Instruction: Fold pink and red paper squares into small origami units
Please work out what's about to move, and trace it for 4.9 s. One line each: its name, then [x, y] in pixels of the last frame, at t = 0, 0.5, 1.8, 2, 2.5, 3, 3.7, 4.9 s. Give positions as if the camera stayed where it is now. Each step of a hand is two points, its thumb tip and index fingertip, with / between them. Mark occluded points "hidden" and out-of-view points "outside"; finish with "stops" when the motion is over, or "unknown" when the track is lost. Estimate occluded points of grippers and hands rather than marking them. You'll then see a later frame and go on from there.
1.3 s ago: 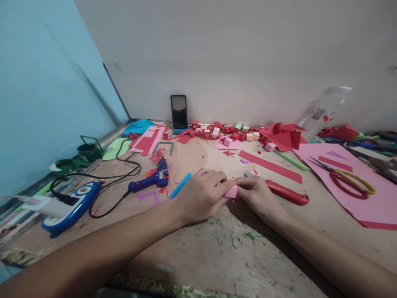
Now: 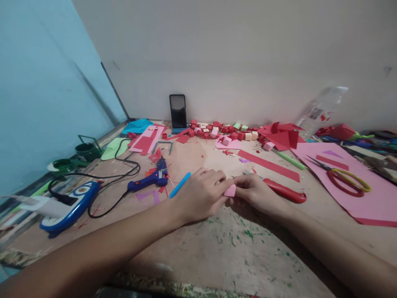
small pink paper cube: [231, 190] [231, 182] [230, 145] stops
folded red paper square: hidden hidden hidden hidden [282, 129] [283, 131] [224, 164] [208, 177]
left hand: [229, 196]/[231, 186] [232, 198]/[234, 177] [234, 230]/[222, 220] [234, 229]/[223, 220] [234, 229]/[223, 220] [234, 230]/[224, 220] [208, 172]/[214, 165] [211, 174]/[202, 158]
right hand: [225, 192]/[228, 202] [225, 183]/[226, 191] [229, 145]/[228, 142] [242, 142]/[243, 139] [281, 130]/[284, 126] [278, 130]/[282, 126] [233, 153]/[239, 161] unknown

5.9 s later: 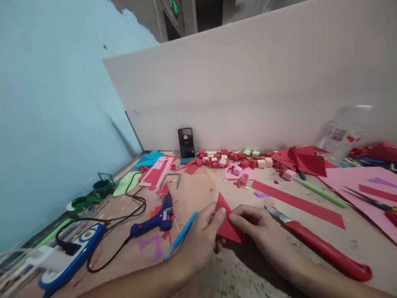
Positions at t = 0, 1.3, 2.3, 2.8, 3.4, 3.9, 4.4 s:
folded red paper square: [227, 222] [239, 245] [231, 233] [227, 228] [220, 219] [213, 214] [214, 212]
left hand: [227, 208]/[228, 221] [235, 223]/[237, 238] [226, 214]/[230, 229] [224, 211]/[226, 226] [220, 202]/[222, 216] [213, 199]/[215, 208] unknown
right hand: [228, 214]/[230, 231] [232, 210]/[235, 218] [225, 212]/[231, 219] [220, 220]/[229, 233] [218, 220]/[217, 246] [217, 220]/[217, 246] [221, 221]/[223, 244]

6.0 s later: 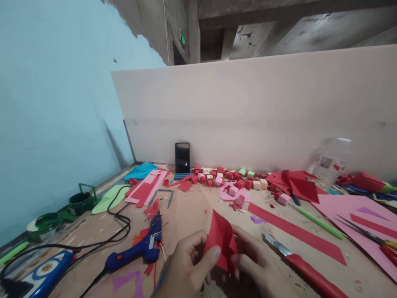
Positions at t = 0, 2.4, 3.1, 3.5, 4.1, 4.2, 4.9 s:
folded red paper square: [221, 239] [258, 279] [260, 281] [258, 274] [263, 297] outside outside
left hand: [224, 244]/[221, 259] outside outside outside outside outside outside
right hand: [225, 256]/[212, 228] [258, 291]/[245, 271] [261, 285]/[255, 293] outside/[242, 278] [259, 296]/outside outside outside

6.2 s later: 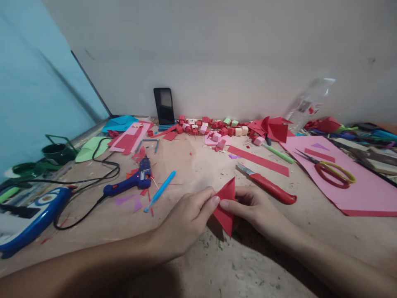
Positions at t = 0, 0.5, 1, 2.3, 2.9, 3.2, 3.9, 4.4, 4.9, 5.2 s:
folded red paper square: [226, 205] [227, 209] [228, 213] [229, 218] [228, 214] [227, 209] [226, 209] [224, 205] [223, 200] [222, 198]
left hand: [219, 197]/[211, 217] [220, 200]/[214, 216] [221, 202]/[213, 219] [223, 206]/[215, 224] [221, 202]/[213, 222] [220, 201]/[210, 220] [219, 198]/[208, 220] [217, 195]/[206, 217] stops
right hand: [216, 205]/[210, 207] [220, 196]/[213, 207] [226, 189]/[229, 213] [232, 183]/[232, 211] [230, 187]/[232, 216] [226, 191]/[229, 222] [221, 198]/[225, 233] [220, 201]/[227, 237] [219, 201]/[217, 234] [218, 203]/[218, 233]

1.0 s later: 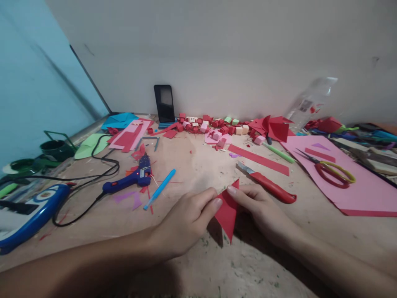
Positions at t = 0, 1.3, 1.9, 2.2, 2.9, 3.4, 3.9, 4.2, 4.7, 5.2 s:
folded red paper square: [228, 211] [229, 216] [228, 212] [227, 207] [226, 207] [224, 204] [223, 198] [222, 197] [220, 194] [217, 190]
left hand: [220, 200]/[212, 217] [223, 204]/[215, 222] [221, 200]/[213, 220] [220, 199]/[210, 218] [219, 196]/[207, 218] [217, 193]/[206, 214] [218, 192]/[210, 215] [216, 192]/[208, 216] [213, 188]/[206, 212] [210, 185]/[202, 207]
right hand: [226, 187]/[228, 212] [233, 181]/[231, 209] [231, 185]/[232, 214] [227, 189]/[229, 220] [222, 196]/[225, 231] [220, 199]/[227, 235] [219, 199]/[217, 232] [218, 201]/[217, 231] [217, 203]/[212, 228] [216, 204]/[218, 232]

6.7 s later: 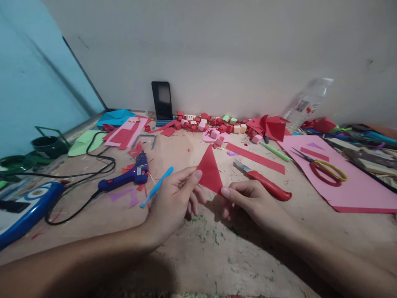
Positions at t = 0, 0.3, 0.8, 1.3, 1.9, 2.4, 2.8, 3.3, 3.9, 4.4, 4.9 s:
folded red paper square: [210, 171] [220, 190] [222, 209] [222, 214] [223, 216] [223, 218] [222, 220] [220, 211] [221, 201] [212, 183] [211, 183]
left hand: [203, 172]/[204, 188] [208, 192]/[223, 188] [221, 193]/[215, 193] [224, 201]/[218, 218] [224, 202]/[214, 219] [225, 203]/[219, 220] [228, 204]/[230, 222] [222, 198]/[209, 218] [216, 190]/[213, 206] [207, 178]/[204, 193] [207, 178]/[204, 193]
right hand: [214, 190]/[224, 215] [230, 169]/[226, 195] [220, 187]/[230, 207] [223, 190]/[230, 208] [222, 192]/[229, 210] [225, 184]/[234, 212] [225, 183]/[230, 210] [220, 192]/[233, 215] [215, 196]/[227, 213] [215, 197]/[221, 210] [213, 198]/[220, 212]

